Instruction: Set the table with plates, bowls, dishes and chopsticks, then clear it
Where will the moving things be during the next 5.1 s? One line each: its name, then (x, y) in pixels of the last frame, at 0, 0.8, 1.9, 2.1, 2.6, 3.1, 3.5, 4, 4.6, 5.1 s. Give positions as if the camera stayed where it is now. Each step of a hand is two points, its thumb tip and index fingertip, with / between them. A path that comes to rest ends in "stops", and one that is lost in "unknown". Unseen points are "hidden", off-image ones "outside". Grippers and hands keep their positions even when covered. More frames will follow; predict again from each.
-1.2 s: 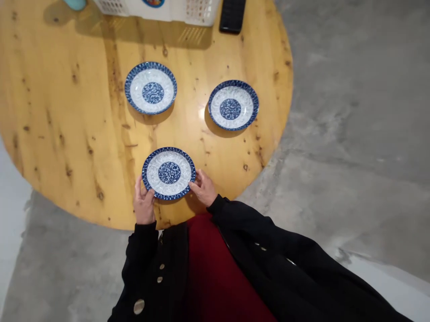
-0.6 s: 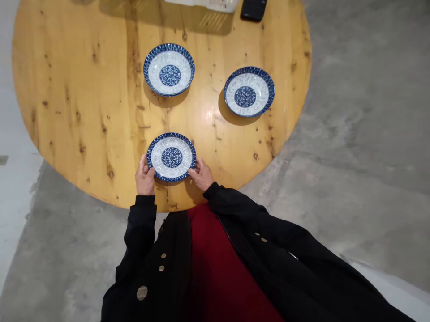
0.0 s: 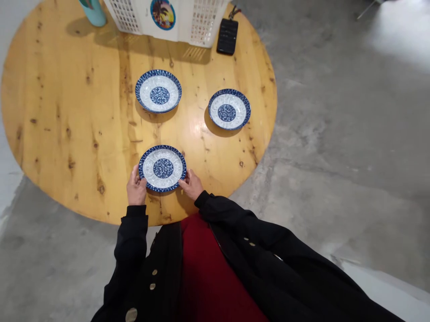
left hand: (148, 177)/(139, 164) (145, 175)/(137, 167) (181, 249)/(176, 240) (183, 260)/(178, 251) (148, 276)/(147, 265) (96, 303)/(101, 293) (87, 273)/(94, 260) (69, 218)/(77, 213) (82, 185)/(90, 183) (74, 166)/(83, 164)
right hand: (179, 181)/(180, 175) (183, 177)/(185, 175) (238, 221)/(233, 216) (232, 231)/(226, 225) (206, 239)/(201, 237) (157, 262)/(155, 260) (163, 229)/(165, 229) (160, 187)/(161, 192) (160, 182)/(163, 183) (159, 182)/(163, 183)

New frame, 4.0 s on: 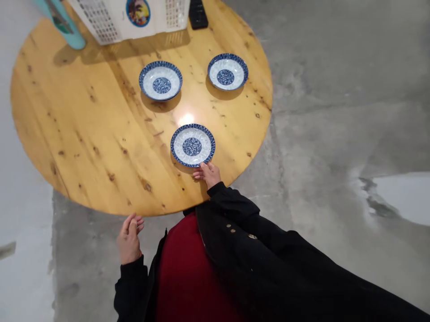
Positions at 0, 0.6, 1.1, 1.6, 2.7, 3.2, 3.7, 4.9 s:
blue and white patterned plate: (161, 81) (161, 81) (161, 81) (161, 81) hidden (151, 85) (125, 124) (101, 155)
left hand: (135, 219)/(136, 216) (133, 185)/(135, 186) (119, 171)/(122, 171) (124, 173)/(128, 173) unknown

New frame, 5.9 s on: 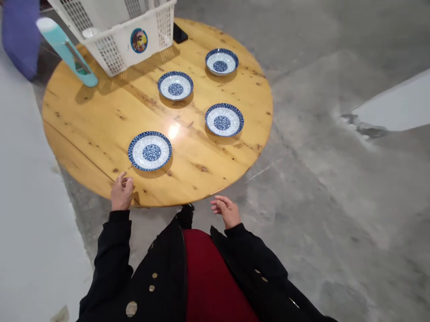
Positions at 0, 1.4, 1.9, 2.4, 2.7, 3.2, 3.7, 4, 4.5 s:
right hand: (215, 199)/(215, 197) (162, 244)/(165, 237) (125, 243)/(129, 239) (112, 228)/(117, 225) (99, 192)/(104, 191) (133, 166)/(137, 173) (145, 160)/(146, 167) stops

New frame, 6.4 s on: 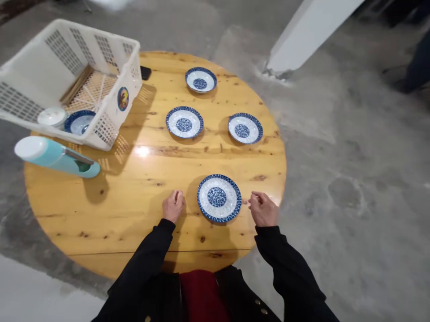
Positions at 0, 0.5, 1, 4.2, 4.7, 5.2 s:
blue and white patterned plate: (185, 123) (185, 123) (179, 144) (131, 204) (121, 203) (121, 204)
left hand: (182, 194)/(185, 200) (184, 200)/(187, 198) (187, 202)/(188, 199) (117, 216)/(118, 220) (105, 216)/(105, 224) (105, 219)/(108, 227)
right hand: (254, 197)/(252, 195) (201, 138)/(201, 146) (185, 154)/(188, 154) (154, 219)/(158, 214) (136, 212)/(143, 209) (136, 213)/(143, 216)

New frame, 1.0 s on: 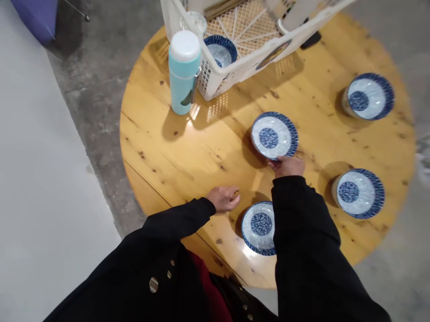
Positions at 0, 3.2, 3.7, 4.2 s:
blue and white patterned plate: (274, 137) (193, 156) (186, 148) (186, 148)
left hand: (237, 196)/(237, 193) (176, 155)/(172, 159) (167, 147)/(163, 153) (165, 149)/(162, 157)
right hand: (275, 153)/(279, 156) (204, 186)/(205, 183) (195, 167)/(197, 168) (193, 166)/(194, 174)

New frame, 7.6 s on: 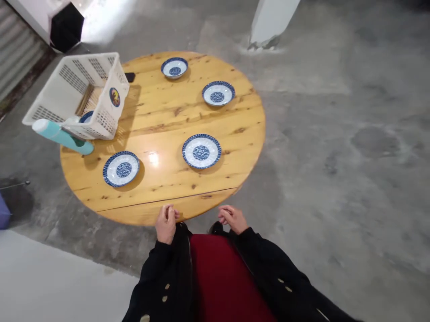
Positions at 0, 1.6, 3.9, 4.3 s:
left hand: (173, 207)/(175, 206) (301, 81)/(300, 85) (182, 16)/(182, 18) (163, 27)/(164, 30)
right hand: (221, 210)/(220, 210) (360, 77)/(348, 90) unknown

